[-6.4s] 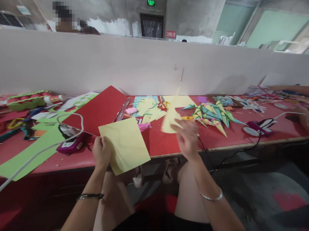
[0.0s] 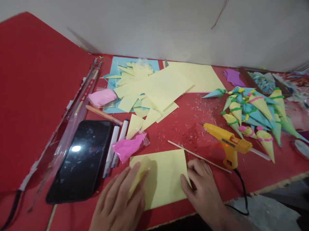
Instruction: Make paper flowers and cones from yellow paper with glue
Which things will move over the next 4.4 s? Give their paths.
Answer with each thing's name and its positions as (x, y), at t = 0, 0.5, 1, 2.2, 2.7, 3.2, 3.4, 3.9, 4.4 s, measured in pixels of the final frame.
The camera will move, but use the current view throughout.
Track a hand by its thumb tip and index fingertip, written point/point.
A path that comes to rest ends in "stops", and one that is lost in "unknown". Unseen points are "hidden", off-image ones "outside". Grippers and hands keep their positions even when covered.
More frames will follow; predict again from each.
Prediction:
yellow paper sheet: (159, 179) (159, 178) (159, 177) (158, 177) (159, 178) (156, 172) (154, 166) (146, 181) (130, 142)
left hand: (139, 196)/(147, 180) (164, 198)/(171, 174) (165, 197)/(171, 175) (135, 203)/(145, 177) (130, 204)/(143, 176) (147, 196)/(151, 175) (140, 186)/(146, 182) (136, 150)/(130, 168) (115, 126)/(111, 140)
right hand: (184, 174)/(185, 183) (184, 174)/(187, 185) (187, 172)/(189, 187) (169, 222)/(151, 202) (194, 214)/(182, 199) (171, 195)/(170, 187) (163, 188)/(164, 183) (171, 149)/(158, 151) (173, 112)/(160, 104)

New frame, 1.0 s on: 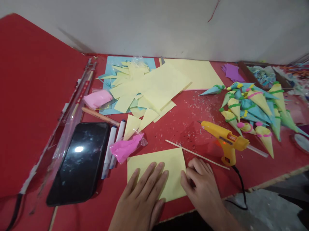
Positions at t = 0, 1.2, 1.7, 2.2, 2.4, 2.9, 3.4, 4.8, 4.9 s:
yellow paper sheet: (157, 176) (157, 176) (157, 177) (154, 171) (152, 165) (137, 185) (121, 146) (140, 202) (138, 202)
left hand: (163, 195)/(169, 173) (135, 202)/(143, 177) (130, 203)/(142, 176) (146, 195)/(150, 174) (139, 186)/(145, 181) (125, 155)/(123, 172) (105, 131)/(104, 144) (125, 169)/(112, 184) (115, 177)/(102, 190)
right hand: (185, 170)/(188, 185) (168, 219)/(150, 201) (193, 210)/(180, 196) (170, 193)/(168, 185) (161, 187)/(163, 181) (160, 153)/(150, 155) (163, 115)/(150, 106) (148, 156)/(143, 166) (159, 151)/(155, 159)

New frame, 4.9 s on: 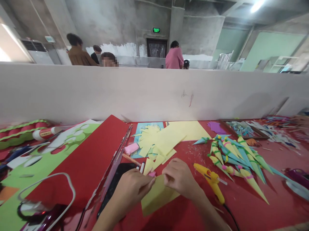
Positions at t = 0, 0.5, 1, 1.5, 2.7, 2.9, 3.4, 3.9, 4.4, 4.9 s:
yellow paper sheet: (158, 196) (163, 184) (165, 190) (155, 188) (158, 169) (155, 179) (159, 185) (156, 172) (159, 179) (161, 191)
left hand: (152, 177)/(144, 191) (152, 173)/(153, 175) (137, 168)/(137, 177) (154, 177)/(152, 186) (154, 176)/(145, 190) (162, 189)/(152, 192) (165, 198)/(151, 193) (134, 161)/(130, 153) (147, 159)/(149, 164) (147, 163)/(143, 177)
right hand: (167, 171)/(166, 177) (164, 176)/(166, 183) (169, 176)/(173, 187) (162, 174)/(162, 181) (157, 184)/(162, 172) (149, 202)/(154, 185) (153, 203)/(157, 193) (171, 174)/(163, 170) (175, 169)/(166, 170) (176, 169)/(172, 180)

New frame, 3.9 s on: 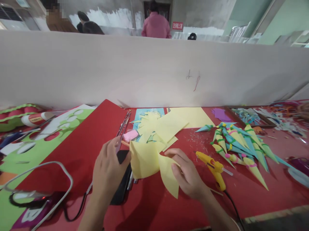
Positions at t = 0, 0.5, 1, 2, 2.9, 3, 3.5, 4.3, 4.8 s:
yellow paper sheet: (155, 164) (158, 172) (161, 185) (164, 169) (179, 165) (191, 160) (199, 147) (177, 158) (170, 148)
yellow paper half sheet: hidden hidden hidden hidden (126, 167) (118, 168) (106, 169) (151, 198) (153, 200)
left hand: (130, 151)/(125, 142) (144, 150)/(147, 155) (145, 154)/(140, 170) (133, 158)/(137, 162) (111, 155)/(113, 167) (101, 155)/(104, 168) (93, 164)/(95, 170) (146, 162)/(147, 157) (150, 168)/(146, 167)
right hand: (171, 165)/(163, 162) (176, 162)/(167, 163) (177, 161)/(172, 171) (188, 151)/(184, 161) (196, 147)/(192, 156) (207, 144)/(204, 154) (212, 145)/(212, 156) (181, 147)/(186, 158) (180, 134)/(176, 133)

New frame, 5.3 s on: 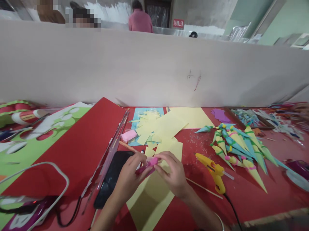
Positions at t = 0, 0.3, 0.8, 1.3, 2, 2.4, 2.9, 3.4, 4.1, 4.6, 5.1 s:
yellow paper half sheet: (150, 201) (150, 201) (150, 201) (150, 201) (150, 201) (150, 201) (150, 201) (150, 201) (150, 201) (164, 195) (157, 199)
bag of bright pink clay: (149, 164) (150, 168) (149, 183) (152, 186) (156, 193) (154, 198) (150, 168) (151, 157) (140, 150) stops
yellow hot glue gun: (213, 169) (213, 169) (213, 169) (213, 169) (213, 169) (213, 169) (213, 169) (214, 167) (209, 143) (210, 145) (209, 146)
left hand: (150, 164)/(146, 167) (148, 165)/(147, 171) (150, 171)/(150, 176) (158, 179)/(159, 174) (158, 176)/(156, 186) (157, 179)/(153, 193) (145, 164)/(148, 163) (151, 157)/(152, 156) (154, 167)/(154, 156) (159, 194)/(149, 170) (153, 190)/(157, 178)
right hand: (155, 165)/(152, 159) (157, 168)/(158, 161) (155, 178)/(148, 173) (158, 179)/(154, 179) (161, 182)/(161, 190) (159, 187)/(163, 196) (181, 187)/(179, 191) (218, 183)/(225, 183) (210, 152)/(212, 153) (216, 160)/(222, 166) (176, 170)/(174, 165)

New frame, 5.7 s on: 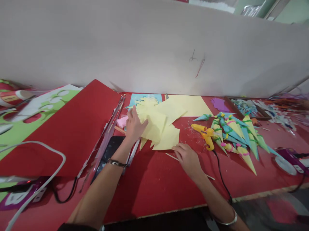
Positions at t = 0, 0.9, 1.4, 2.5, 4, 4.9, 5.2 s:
yellow paper sheet: (168, 139) (162, 168) (161, 170) (167, 169) (162, 166) stops
yellow paper half sheet: (152, 123) (169, 131) stops
thin wooden stick: (189, 166) (189, 166) (189, 154) (191, 156) stops
left hand: (146, 119)/(137, 105) (156, 185)/(162, 162) (155, 188)/(161, 164) (158, 185)/(161, 162) (161, 186)/(160, 154) (160, 188)/(159, 158) (158, 190)/(161, 170)
right hand: (176, 150)/(171, 149) (178, 179)/(170, 175) (186, 152)/(184, 152) (180, 166)/(174, 171) (163, 161)/(166, 163) stops

